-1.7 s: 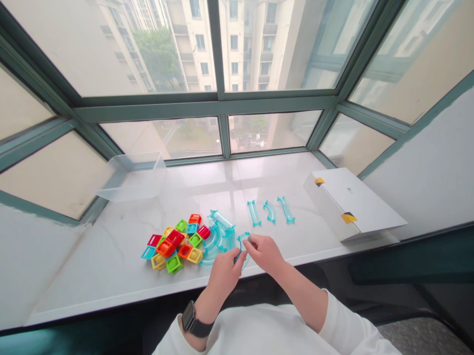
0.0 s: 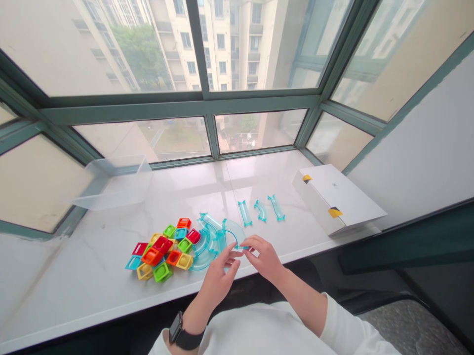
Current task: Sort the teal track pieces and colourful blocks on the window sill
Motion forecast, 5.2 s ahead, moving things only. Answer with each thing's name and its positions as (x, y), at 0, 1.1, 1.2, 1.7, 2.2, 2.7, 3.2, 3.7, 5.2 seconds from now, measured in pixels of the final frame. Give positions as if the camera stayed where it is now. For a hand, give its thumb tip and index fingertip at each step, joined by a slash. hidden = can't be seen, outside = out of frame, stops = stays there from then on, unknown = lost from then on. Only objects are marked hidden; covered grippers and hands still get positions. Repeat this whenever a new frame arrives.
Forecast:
curved teal track piece: (234, 233) (261, 208) stops
left hand: (239, 260)/(238, 244) (234, 262)/(236, 251) (234, 262)/(235, 252) (232, 263)/(234, 253) (231, 263)/(234, 254) (231, 263)/(234, 255) (231, 264)/(235, 257) (231, 264)/(235, 257) (224, 265)/(227, 259)
right hand: (247, 250)/(240, 248) (270, 218)/(267, 214) (268, 217)/(264, 214) (267, 218)/(263, 215) (266, 219)/(262, 216) (266, 219)/(263, 216) (268, 220)/(264, 215) (268, 220)/(264, 215) (258, 232)/(255, 230)

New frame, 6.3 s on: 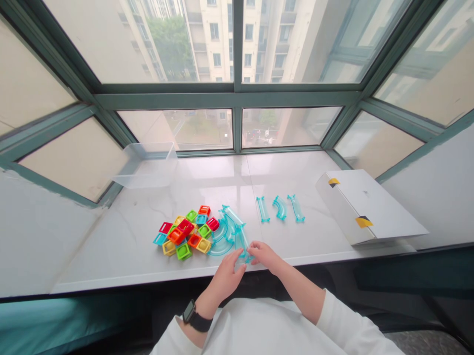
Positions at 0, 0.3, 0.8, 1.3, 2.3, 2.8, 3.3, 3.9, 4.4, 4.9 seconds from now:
straight teal track piece: (243, 243) (247, 245) (255, 251) (257, 252) (267, 254) (252, 240) (249, 242) (249, 254) (252, 247) (248, 241)
left hand: (244, 265)/(245, 250) (245, 265)/(245, 249) (244, 265)/(245, 250) (241, 256)/(245, 247) (242, 258)/(247, 250) (250, 249)/(255, 248) (247, 250)/(249, 251) (244, 237)/(248, 245) (258, 250)/(257, 240) (251, 241)/(248, 234)
right hand: (247, 250)/(252, 252) (249, 252)/(255, 254) (257, 258)/(260, 257) (260, 258)/(262, 258) (273, 258)/(272, 256) (254, 257)/(251, 237) (255, 257)/(253, 257) (259, 264)/(256, 265) (259, 258)/(257, 260) (259, 263)/(256, 245)

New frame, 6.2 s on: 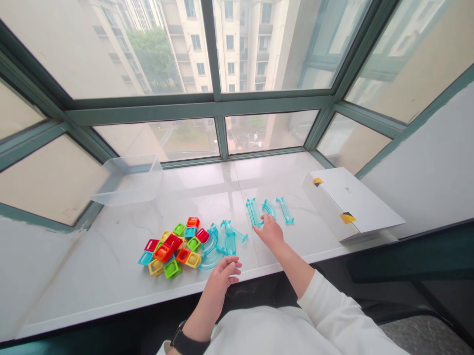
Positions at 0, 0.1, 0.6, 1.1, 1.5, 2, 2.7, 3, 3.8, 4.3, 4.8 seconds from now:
right hand: (255, 225)/(261, 220) (254, 224)/(260, 220) (254, 223)/(259, 218) (254, 224)/(259, 218) (254, 224)/(259, 219) (255, 226)/(260, 218) (253, 225)/(258, 209) (253, 226)/(256, 211) stops

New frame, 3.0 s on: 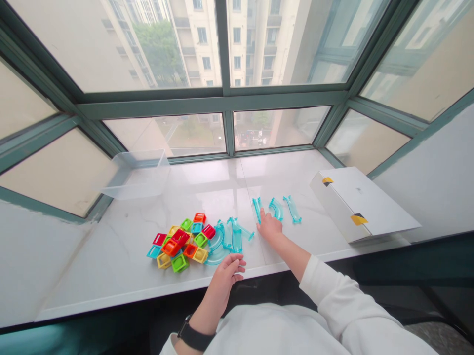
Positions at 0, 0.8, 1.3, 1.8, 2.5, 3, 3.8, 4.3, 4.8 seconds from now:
wavy teal track piece: (243, 230) (243, 230) (243, 230) (243, 230) (243, 230) (239, 229) (241, 234) (242, 232) (249, 241)
left hand: (241, 259)/(242, 258) (241, 259)/(244, 258) (241, 260)/(243, 259) (242, 260)/(243, 259) (234, 261)/(234, 260) (223, 264)/(225, 263) (232, 261)/(232, 257) (247, 277)/(253, 263) (242, 271)/(250, 253)
right hand: (259, 223)/(263, 209) (258, 224)/(260, 211) (259, 224)/(261, 211) (258, 224)/(259, 210) (251, 242)/(251, 238) (230, 240)/(237, 238) (237, 234)/(243, 233) (245, 227)/(245, 232) (251, 236)/(249, 238)

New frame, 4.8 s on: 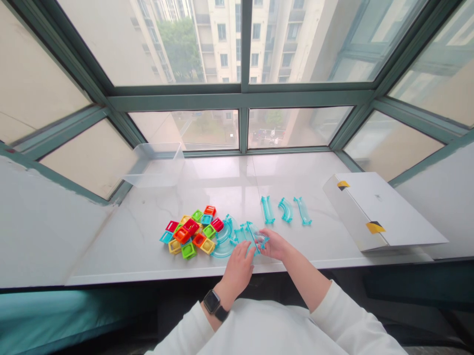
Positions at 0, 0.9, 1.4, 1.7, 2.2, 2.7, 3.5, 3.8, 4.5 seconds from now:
wavy teal track piece: (256, 237) (260, 232) (265, 245) (254, 253) (244, 250) (245, 259) (253, 252) (253, 248) (300, 218)
left hand: (248, 265)/(257, 249) (247, 260)/(253, 247) (249, 262)/(255, 247) (251, 253)/(253, 246) (244, 243)/(251, 248) (242, 241)/(249, 251) (242, 240)/(248, 233) (241, 237)/(243, 231) (254, 253)/(255, 251)
right hand: (259, 232)/(256, 235) (260, 232)/(261, 222) (263, 249)/(265, 242) (255, 259)/(252, 248) (251, 262)/(243, 254) (247, 271)/(245, 280) (258, 253)/(263, 267) (261, 259)/(260, 248) (302, 232)/(306, 225)

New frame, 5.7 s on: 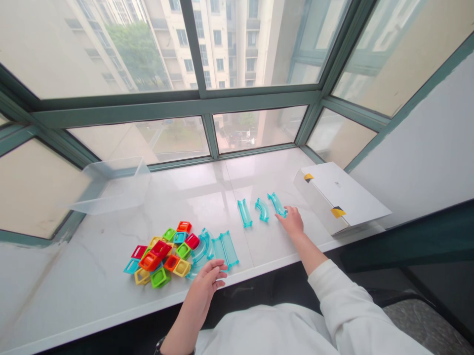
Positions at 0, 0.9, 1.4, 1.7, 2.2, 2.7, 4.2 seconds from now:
straight teal track piece: (230, 248) (230, 248) (230, 248) (230, 249) (234, 246) (228, 241) (237, 255)
left hand: (222, 265)/(222, 262) (206, 261)/(208, 283) (212, 266)/(211, 284) (230, 267)/(228, 257) (232, 264)/(225, 254) (233, 262)/(233, 250) (238, 267)/(241, 260)
right hand: (278, 214)/(284, 208) (247, 246)/(246, 252) (238, 257)/(237, 255) (240, 256)/(237, 254) (245, 251)/(241, 252) (237, 259)/(235, 251) (248, 236)/(244, 247)

